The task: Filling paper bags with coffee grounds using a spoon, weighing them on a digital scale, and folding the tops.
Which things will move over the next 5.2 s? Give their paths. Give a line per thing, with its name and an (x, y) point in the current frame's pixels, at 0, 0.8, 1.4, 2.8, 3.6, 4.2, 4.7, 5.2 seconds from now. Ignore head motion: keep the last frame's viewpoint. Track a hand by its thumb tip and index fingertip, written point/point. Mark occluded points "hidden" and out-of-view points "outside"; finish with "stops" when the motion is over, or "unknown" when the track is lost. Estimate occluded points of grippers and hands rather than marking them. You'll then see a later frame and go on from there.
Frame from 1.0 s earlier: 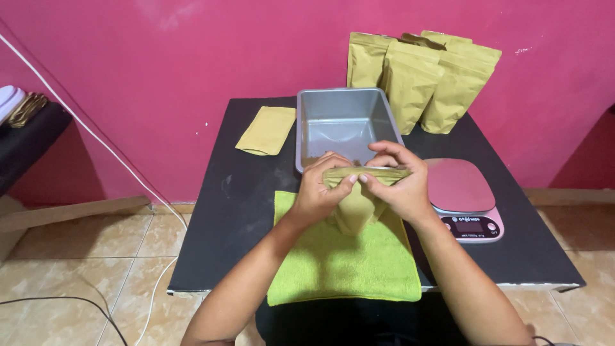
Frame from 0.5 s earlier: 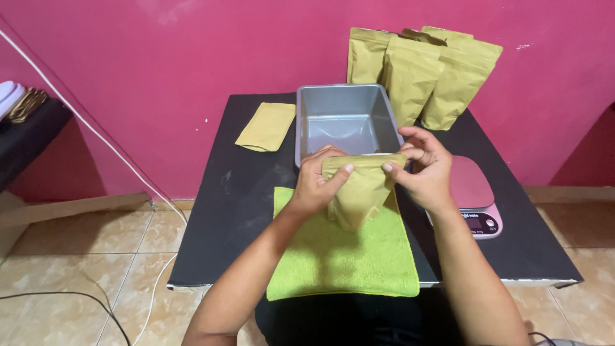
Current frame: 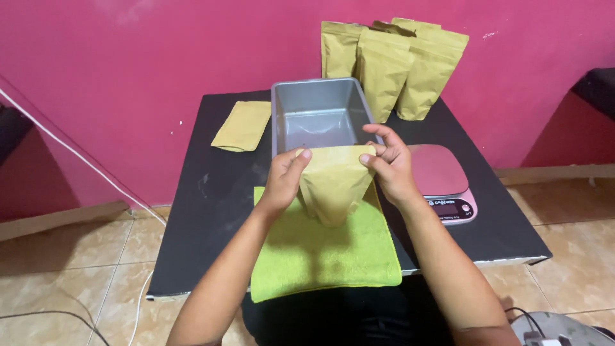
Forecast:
filled yellow-brown paper pouch: (334, 182) (332, 181) (333, 186) (333, 175) (330, 177) (331, 175) (321, 183) (333, 179)
left hand: (305, 153)/(306, 174) (305, 152)/(302, 144) (310, 175)/(305, 175) (303, 170)/(299, 166) (294, 164)/(295, 164) (298, 166)/(298, 171) (290, 172)/(295, 169) (300, 168)/(303, 159)
right hand: (364, 157)/(369, 128) (371, 144)/(348, 153) (371, 147)/(366, 173) (363, 160)/(360, 158) (360, 164)/(358, 170) (361, 163)/(360, 173) (352, 167)/(351, 155) (362, 162)/(363, 154)

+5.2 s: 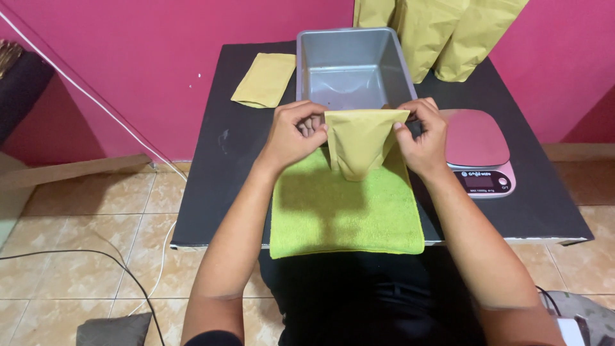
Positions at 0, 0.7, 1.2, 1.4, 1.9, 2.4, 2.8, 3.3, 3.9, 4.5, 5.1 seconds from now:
left hand: (326, 127)/(331, 117) (327, 123)/(325, 126) (329, 129)/(328, 123) (331, 131)/(328, 130) (327, 130)/(325, 129) (319, 124)/(327, 116) (327, 124)/(331, 108) (327, 117)/(326, 121) stops
right hand: (396, 123)/(397, 115) (400, 121)/(401, 125) (396, 123)/(397, 119) (398, 128)/(400, 132) (396, 124)/(400, 129) (388, 122)/(389, 108) (398, 116)/(399, 110) (406, 118)/(404, 120) stops

